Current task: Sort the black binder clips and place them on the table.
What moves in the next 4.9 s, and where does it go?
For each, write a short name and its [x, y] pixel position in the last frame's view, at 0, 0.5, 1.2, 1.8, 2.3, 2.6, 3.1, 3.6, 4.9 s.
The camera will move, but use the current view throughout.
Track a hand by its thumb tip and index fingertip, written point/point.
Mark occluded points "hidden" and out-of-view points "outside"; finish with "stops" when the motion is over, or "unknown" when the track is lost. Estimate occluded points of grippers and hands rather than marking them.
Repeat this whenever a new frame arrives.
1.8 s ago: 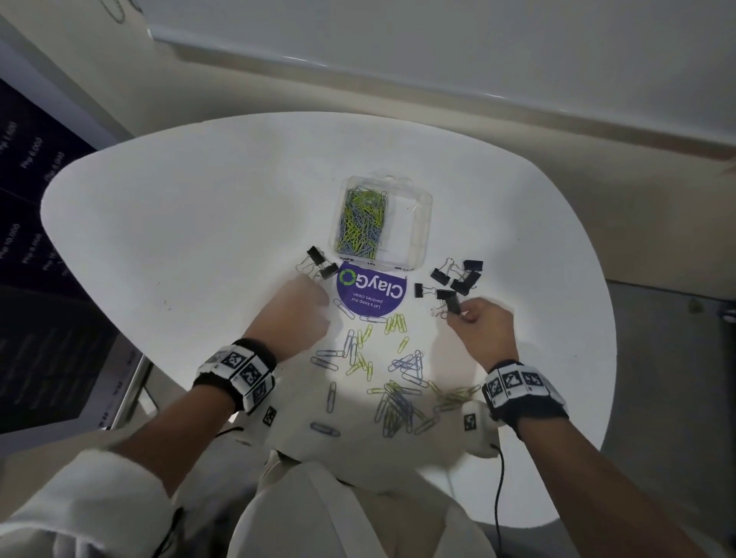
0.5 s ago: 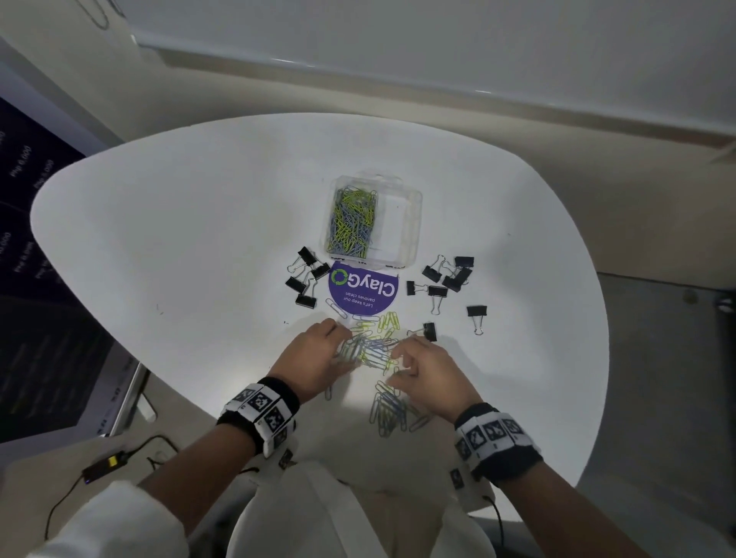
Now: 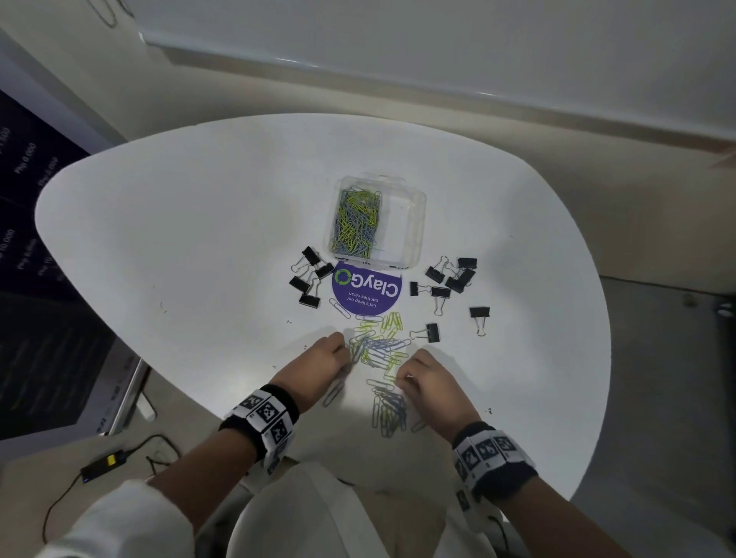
bunch of blue and green paper clips: [386, 351] [386, 352] [385, 343] [390, 346] [404, 351] [393, 346] [401, 343] [403, 348] [394, 335]
bunch of blue and green paper clips: [355, 349] [356, 344] [352, 334] [355, 333] [350, 319] [358, 326] [346, 324] [346, 321] [349, 307]
left hand: [335, 371]/[342, 372] [333, 355]/[353, 335] [361, 338]/[360, 326] [350, 335]/[354, 326] [348, 306]/[354, 311] [360, 335]/[359, 319] [357, 321]/[348, 324] [360, 318]/[358, 321] [350, 300]/[345, 306]
right hand: [400, 378]/[400, 383] [403, 374]/[395, 354] [378, 347]/[393, 344] [381, 346]/[387, 346] [398, 343]/[387, 338] [378, 360]/[382, 341] [390, 342]/[393, 346] [401, 340]/[399, 336] [384, 334]/[384, 338]

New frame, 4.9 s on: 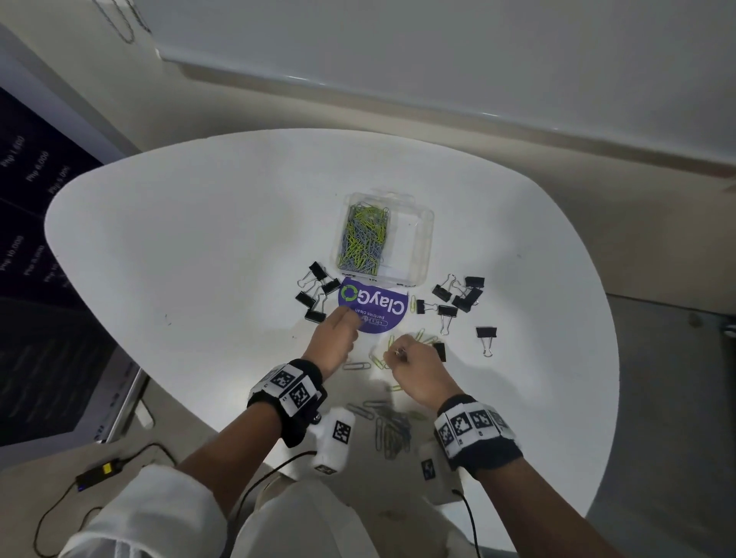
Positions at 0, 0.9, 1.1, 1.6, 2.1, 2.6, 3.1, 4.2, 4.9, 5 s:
black binder clip: [438, 351] hidden hidden hidden hidden hidden hidden hidden [424, 376] [445, 375]
bunch of blue and green paper clips: [400, 354] [370, 221] [372, 226] hidden hidden hidden hidden hidden hidden hidden
bunch of blue and green paper clips: [355, 326] [332, 259] [336, 266] hidden hidden hidden hidden hidden hidden hidden
bunch of blue and green paper clips: hidden hidden hidden hidden hidden hidden hidden [371, 409] [367, 389] [367, 390]
left hand: [357, 319]/[352, 325] [330, 260]/[344, 251] [333, 270]/[350, 261] [354, 315]/[363, 295] [349, 316]/[362, 301] [350, 316]/[360, 298] [346, 319]/[360, 303] [360, 403]/[368, 352] [345, 422]/[352, 365] [345, 408]/[358, 380]
right hand: [390, 353]/[390, 357] [367, 222]/[362, 215] [377, 230]/[368, 220] [413, 254]/[404, 232] [420, 243]/[404, 233] [382, 234]/[368, 219] [382, 292]/[376, 279] [415, 350]/[407, 321] [419, 440]/[416, 397] [414, 429]/[411, 402]

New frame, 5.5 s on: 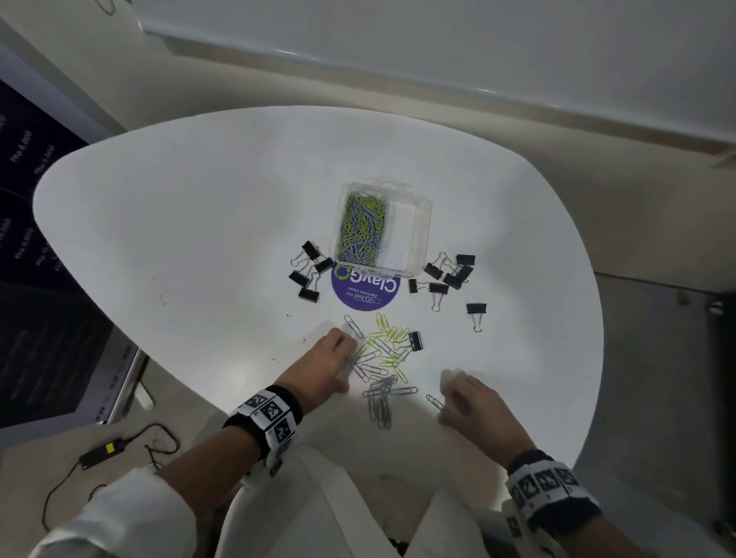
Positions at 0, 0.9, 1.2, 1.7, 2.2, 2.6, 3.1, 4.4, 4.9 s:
bunch of blue and green paper clips: [367, 364] [375, 353] [374, 350] [359, 343] [329, 332] [342, 348] [340, 340] [330, 325] [329, 337]
bunch of green paper clips: [389, 339] [389, 339] [389, 346] [376, 344] stops
left hand: [350, 383]/[357, 348] [381, 398]/[379, 331] [360, 372]/[371, 340] [344, 362]/[351, 343] [336, 337]/[347, 323] [342, 315]/[338, 340] [344, 348]/[339, 331] [345, 328]/[346, 323] [339, 319]/[341, 330]
right hand: [443, 422]/[452, 404] [415, 353]/[410, 328] [386, 360]/[384, 335] [383, 344]/[381, 344] [387, 337]/[374, 334] [385, 318]/[394, 326] [389, 341]/[391, 320] [387, 332]/[379, 322] [370, 359]/[372, 339]

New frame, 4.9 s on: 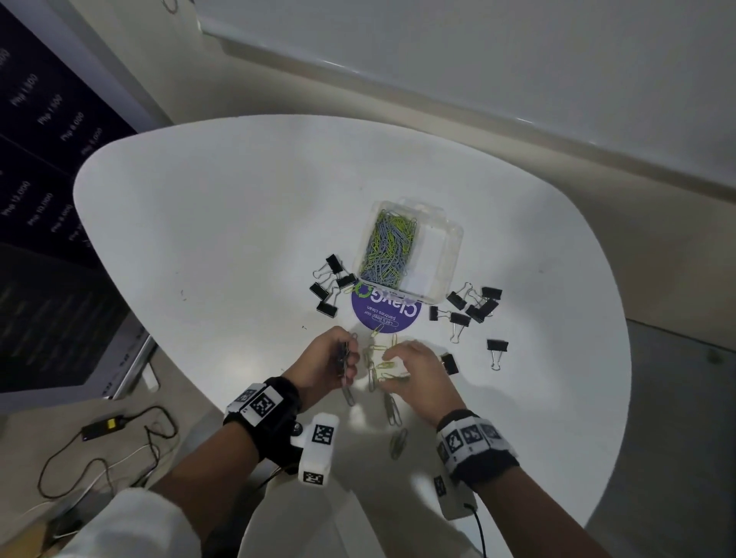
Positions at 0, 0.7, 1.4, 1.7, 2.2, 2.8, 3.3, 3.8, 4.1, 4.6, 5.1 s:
bunch of blue and green paper clips: [342, 357] [386, 246] hidden hidden hidden hidden hidden hidden hidden hidden hidden
bunch of green paper clips: [389, 366] [411, 333] [403, 252] hidden hidden hidden hidden hidden hidden hidden hidden
bunch of blue and green paper clips: hidden hidden [380, 383] [380, 383] [387, 386] [388, 388] [393, 381] [386, 372] [385, 362] [403, 358] [412, 349]
left hand: [353, 340]/[355, 351] [387, 224]/[394, 253] [334, 316]/[354, 298] [350, 348]/[351, 314] [341, 374]/[363, 340] [364, 383]/[378, 368] [368, 380]/[380, 354] [363, 388]/[374, 368] [360, 363]/[366, 361] [355, 354]/[369, 357] [373, 373]/[361, 356]
right hand: [379, 383]/[384, 363] [410, 307]/[394, 324] [402, 252]/[399, 236] [405, 331]/[396, 318] [400, 390]/[388, 369] [404, 425]/[401, 395] [391, 399]/[402, 367] [395, 380]/[394, 374] [397, 370]/[394, 368] [403, 368]/[397, 358] [404, 354]/[404, 371]

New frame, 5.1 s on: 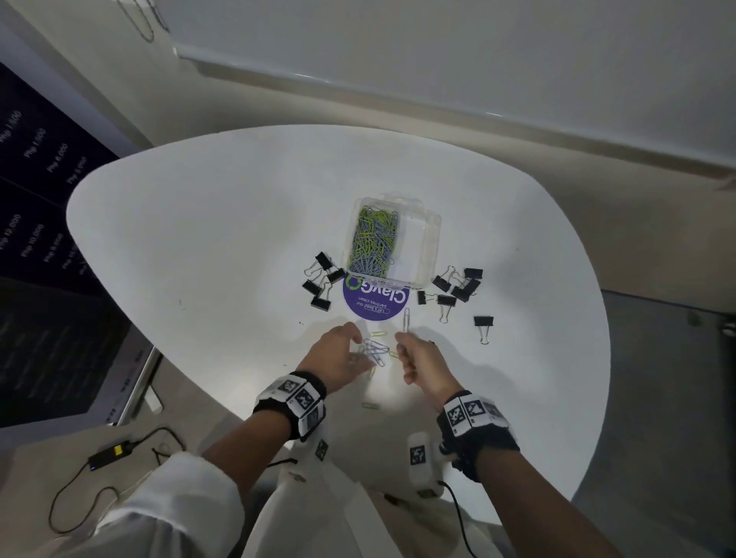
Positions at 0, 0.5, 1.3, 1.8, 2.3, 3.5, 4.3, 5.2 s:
bunch of blue and green paper clips: [405, 330] [410, 325] [402, 325] [402, 333] [399, 350] [406, 366] hidden [406, 350]
small bunch of blue paper clips: [374, 351] [375, 349] [375, 349] [375, 349] [375, 347] [348, 350] hidden [350, 328]
left hand: [371, 358]/[359, 343] [361, 347]/[354, 354] [355, 351]/[360, 335] [357, 326]/[356, 340] [379, 356]/[376, 341] [352, 351]/[354, 335] [376, 335]/[375, 328] [358, 335]/[351, 333]
right hand: [398, 336]/[399, 352] [409, 326]/[393, 333] [400, 325]/[406, 318] [395, 344]/[410, 339] [396, 348]/[393, 346] [394, 360]/[394, 357] [373, 366]/[370, 354] [396, 352]/[389, 338]

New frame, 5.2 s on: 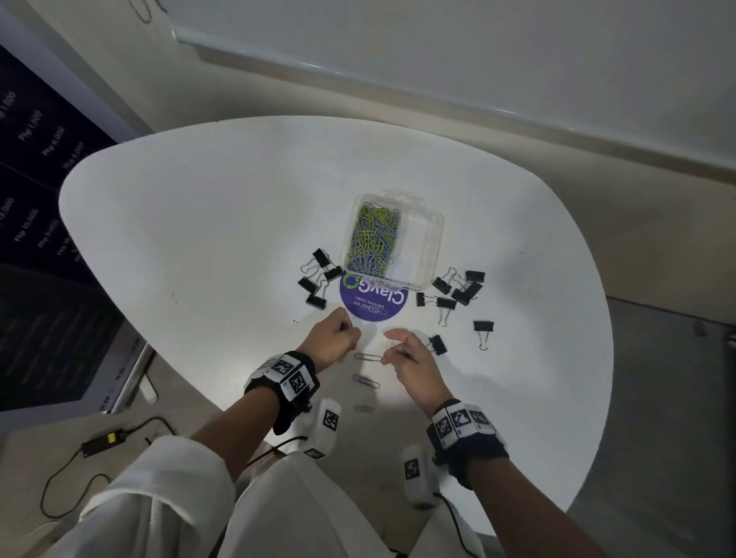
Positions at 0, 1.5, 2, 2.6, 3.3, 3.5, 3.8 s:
bunch of blue and green paper clips: [403, 353] hidden hidden [394, 365] stops
small bunch of blue paper clips: [345, 329] hidden hidden [335, 360] [326, 336] [322, 333] [309, 310]
left hand: [353, 336]/[346, 333] [344, 339]/[335, 349] [333, 337]/[346, 341] [342, 349]/[345, 362] [343, 326]/[333, 351] [335, 319]/[330, 346] [314, 287]/[321, 296]
right hand: [392, 354]/[385, 340] [388, 360]/[381, 362] [359, 387]/[365, 371] [383, 368]/[385, 367] [357, 413]/[360, 400] [360, 399]/[365, 401] [383, 344]/[387, 348]

